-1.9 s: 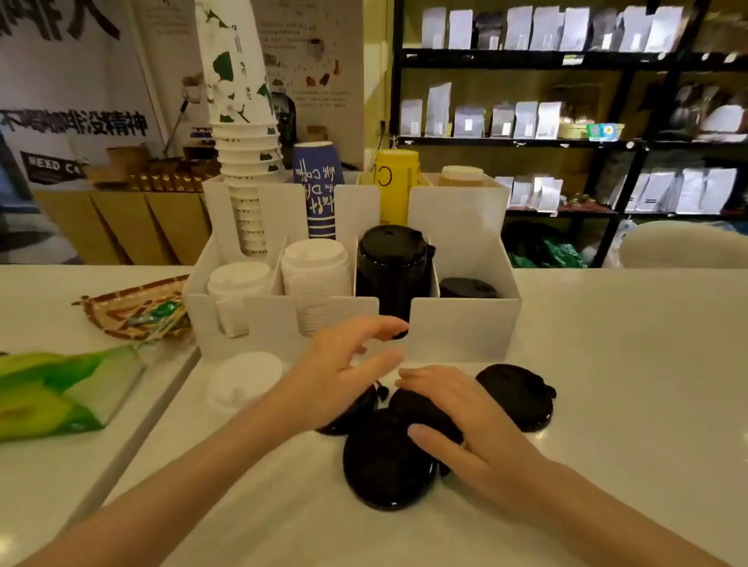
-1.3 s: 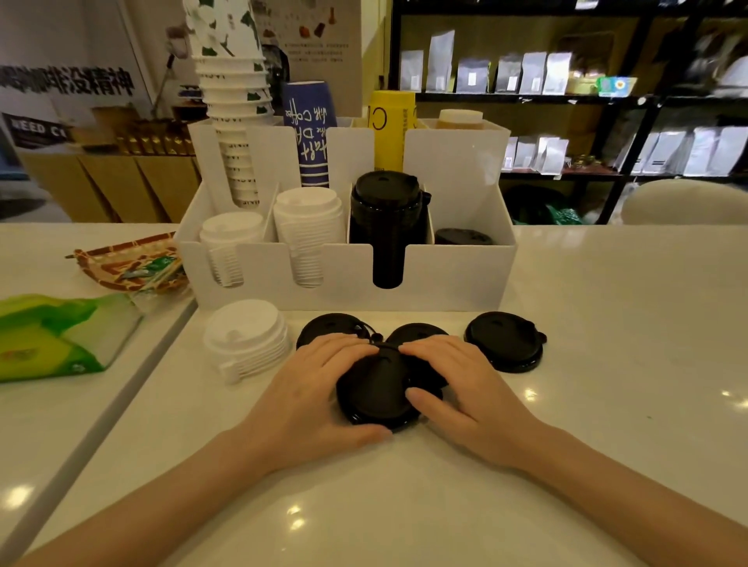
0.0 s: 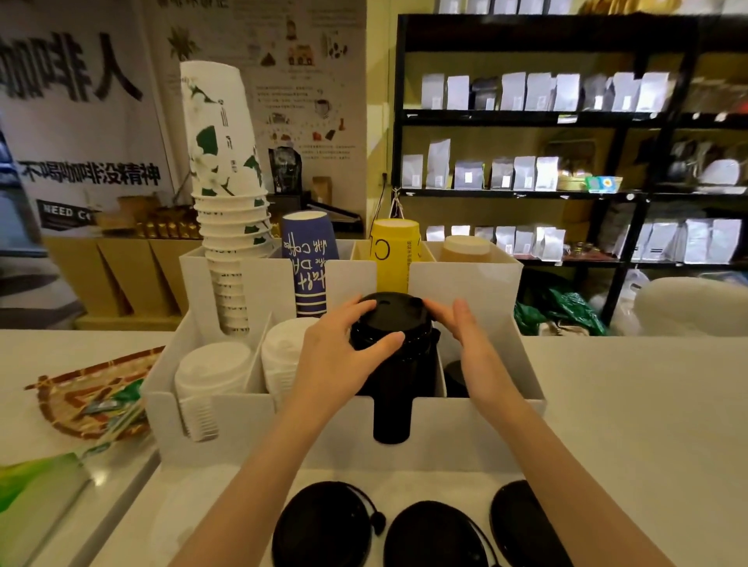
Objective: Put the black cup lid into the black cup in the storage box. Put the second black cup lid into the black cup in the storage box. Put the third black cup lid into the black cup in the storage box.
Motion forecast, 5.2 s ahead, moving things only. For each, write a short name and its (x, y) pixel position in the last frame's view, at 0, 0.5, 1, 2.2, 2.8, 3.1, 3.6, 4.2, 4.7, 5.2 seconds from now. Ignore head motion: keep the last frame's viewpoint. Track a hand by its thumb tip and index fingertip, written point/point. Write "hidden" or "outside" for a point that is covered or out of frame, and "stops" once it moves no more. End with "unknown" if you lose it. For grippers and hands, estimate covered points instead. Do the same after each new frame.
black cup lid: (321, 526) (321, 526) (321, 526) (330, 541) (370, 346) (397, 303) (394, 317) (393, 323) stops
black cup lid: (436, 540) (436, 540) (436, 540) (436, 540) (436, 540) (436, 540) (436, 540) (436, 540) (436, 540) (436, 559)
left hand: (401, 332)/(378, 288) (397, 346)/(384, 298) (396, 349)/(382, 301) outside/(348, 497) (395, 392)/(377, 310) (423, 332)/(398, 265) (414, 340)/(389, 288) (411, 351)/(387, 295) (409, 356)/(389, 299) outside/(442, 485)
right hand: (458, 300)/(418, 293) (458, 304)/(418, 307) (442, 339)/(445, 302) (359, 532)/(350, 518) (429, 342)/(401, 315) (453, 302)/(440, 271) (451, 318)/(420, 301) (432, 342)/(425, 312) (474, 538)/(470, 461) outside/(461, 513)

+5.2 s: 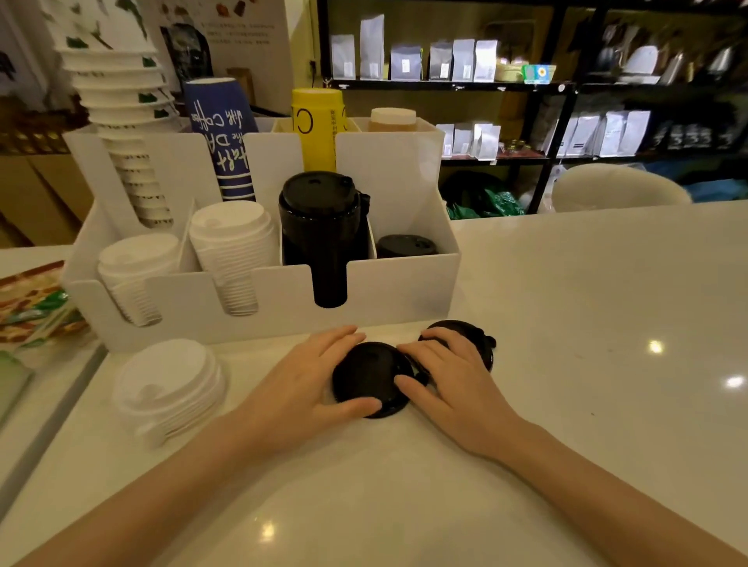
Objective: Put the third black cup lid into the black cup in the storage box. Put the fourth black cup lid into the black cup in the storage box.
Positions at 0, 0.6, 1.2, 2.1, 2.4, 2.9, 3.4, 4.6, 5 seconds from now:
black cup lid: (373, 379) (372, 341) (346, 174) (322, 189) (322, 191) (322, 193) (322, 188) stops
black cup lid: (460, 343) (460, 343) (460, 343) (460, 343) (460, 343) (460, 343) (460, 343) (453, 327) (405, 225)
left hand: (383, 403)/(374, 324) (379, 376)/(375, 308) (352, 193)/(339, 133) (325, 207)/(315, 164) (329, 206)/(315, 166) (335, 211)/(320, 169) (337, 212)/(318, 166) (473, 350)/(460, 292) (421, 249)/(414, 186)
right hand: (398, 374)/(391, 345) (403, 324)/(385, 316) (411, 145)/(379, 140) (366, 181)/(345, 161) (359, 187)/(349, 164) (348, 207)/(350, 168) (446, 314)/(460, 257) (489, 315)/(465, 319) (464, 205)/(433, 226)

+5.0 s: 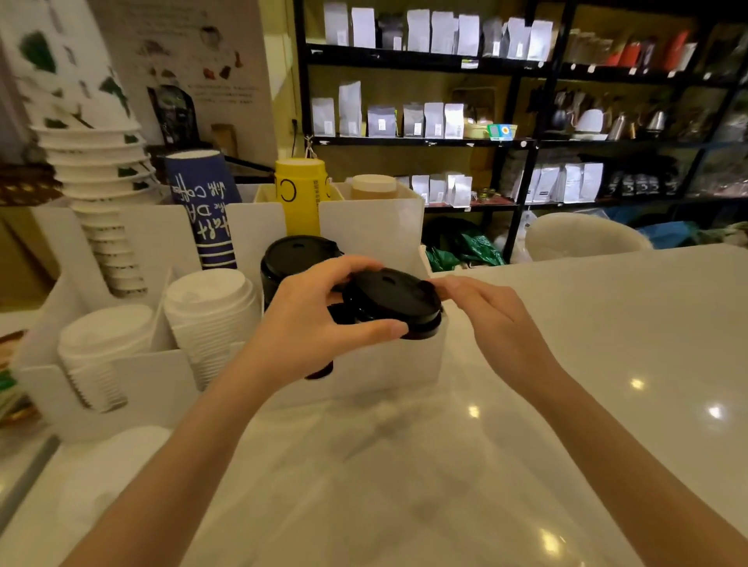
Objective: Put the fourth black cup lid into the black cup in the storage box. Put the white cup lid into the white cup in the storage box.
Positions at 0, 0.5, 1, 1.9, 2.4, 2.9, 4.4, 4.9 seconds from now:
black cup lid: (393, 302) (299, 232) (300, 252) stops
stack of white cup lids: (111, 474) (111, 474) (111, 474) (111, 474) (111, 474) (107, 496) (88, 321) (89, 319)
left hand: (411, 331)/(400, 262) (309, 256)/(284, 199) (301, 274)/(277, 217) (265, 258)/(271, 227) (120, 452)/(96, 389) (149, 536)/(98, 442) (116, 339)/(78, 295) (101, 296)/(86, 311)
right hand: (450, 276)/(420, 296) (362, 218)/(344, 193) (357, 237)/(327, 229) (266, 319)/(269, 278) (154, 508)/(144, 436) (143, 493)/(133, 442) (140, 309)/(118, 294) (120, 304)/(94, 262)

